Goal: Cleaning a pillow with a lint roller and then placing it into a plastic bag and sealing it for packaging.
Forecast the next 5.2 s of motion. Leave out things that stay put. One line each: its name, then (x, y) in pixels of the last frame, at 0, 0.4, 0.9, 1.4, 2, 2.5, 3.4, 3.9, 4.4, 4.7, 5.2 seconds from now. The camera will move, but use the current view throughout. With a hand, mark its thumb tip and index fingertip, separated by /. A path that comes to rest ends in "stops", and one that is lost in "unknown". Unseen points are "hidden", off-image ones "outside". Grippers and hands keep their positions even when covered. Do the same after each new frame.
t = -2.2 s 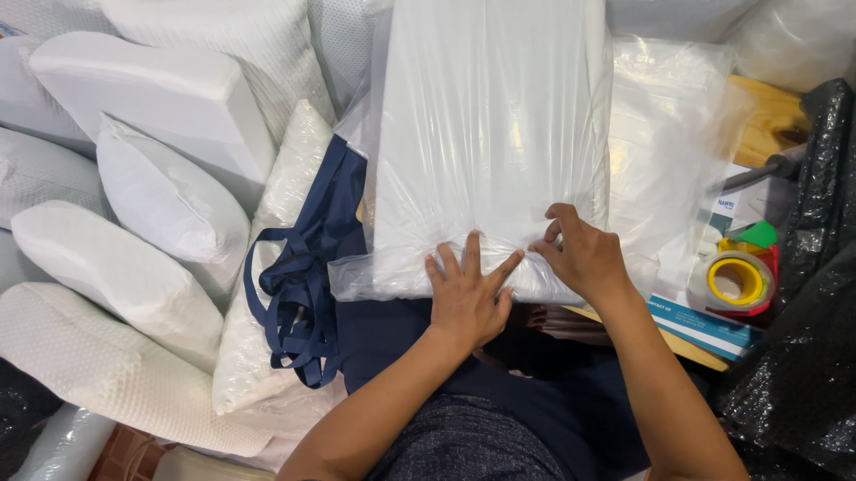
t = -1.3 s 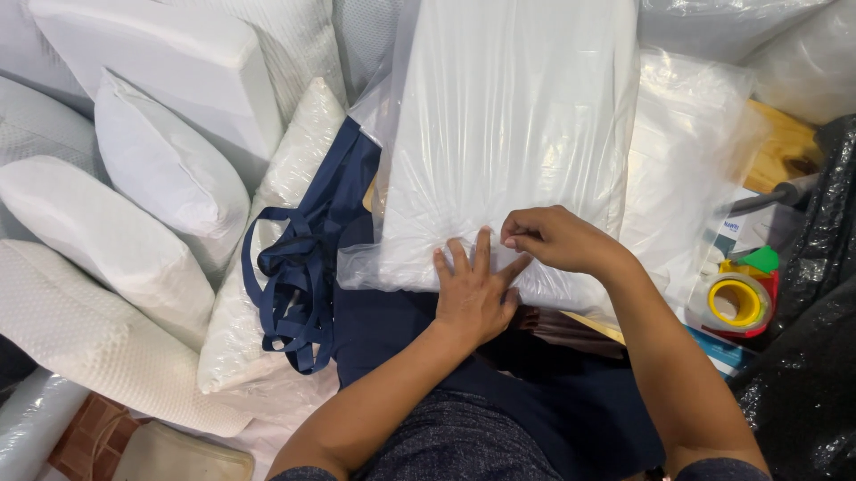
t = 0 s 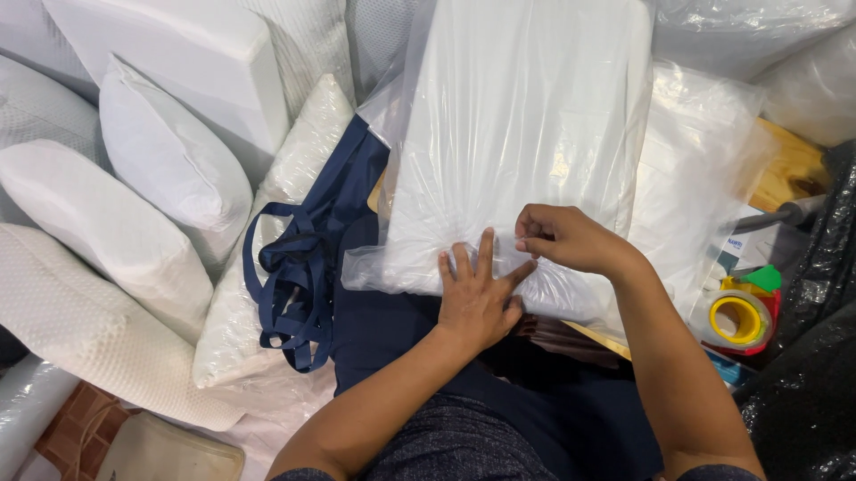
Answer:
left hand: (518, 301)/(531, 263) (518, 303)/(527, 268) (518, 301)/(527, 267) (518, 302)/(524, 270) (517, 300)/(529, 265) (518, 302)/(521, 272) (519, 302)/(521, 270) (498, 280)/(502, 239) (494, 276)/(501, 237) (430, 258)/(440, 234) (396, 197)/(391, 167)
right hand: (526, 244)/(521, 243) (522, 258)/(517, 257) (515, 252)/(511, 248) (516, 247)/(517, 240) (515, 240)/(526, 220) (514, 251)/(510, 240) (511, 287)/(508, 247) (544, 270)/(530, 234) (515, 281)/(518, 244) (615, 298)/(630, 275) (625, 260)/(611, 251)

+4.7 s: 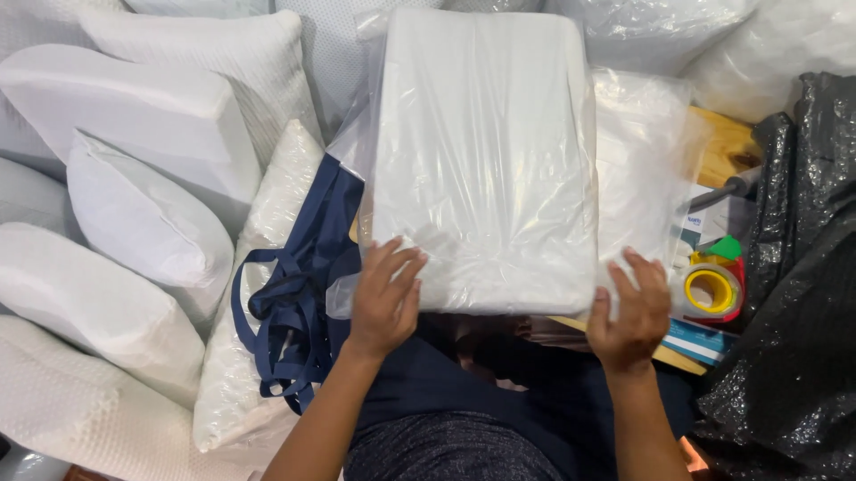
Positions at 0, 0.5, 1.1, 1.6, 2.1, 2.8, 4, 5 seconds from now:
white pillow in clear plastic bag: (483, 163) (485, 174) (485, 184) (623, 137) (494, 136) (437, 187) (496, 198) (494, 192)
left hand: (420, 277)/(426, 252) (379, 225)/(369, 197) (395, 203)/(370, 187) (439, 184)/(424, 159) (419, 137)/(421, 101) (371, 188)/(335, 139) (330, 245)/(316, 216) (295, 240)/(285, 249)
right hand: (598, 287)/(607, 263) (601, 251)/(587, 245) (560, 258)/(576, 228) (660, 264)/(704, 218) (556, 249)/(573, 173) (535, 248)/(538, 240) (569, 259)/(596, 224) (520, 255)/(535, 229)

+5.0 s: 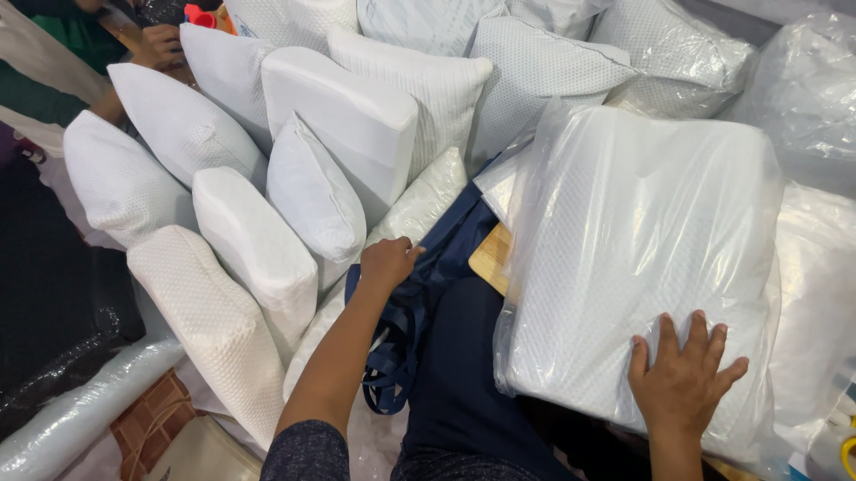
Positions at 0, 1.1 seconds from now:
left hand: (420, 250)/(406, 254) (402, 254)/(390, 268)

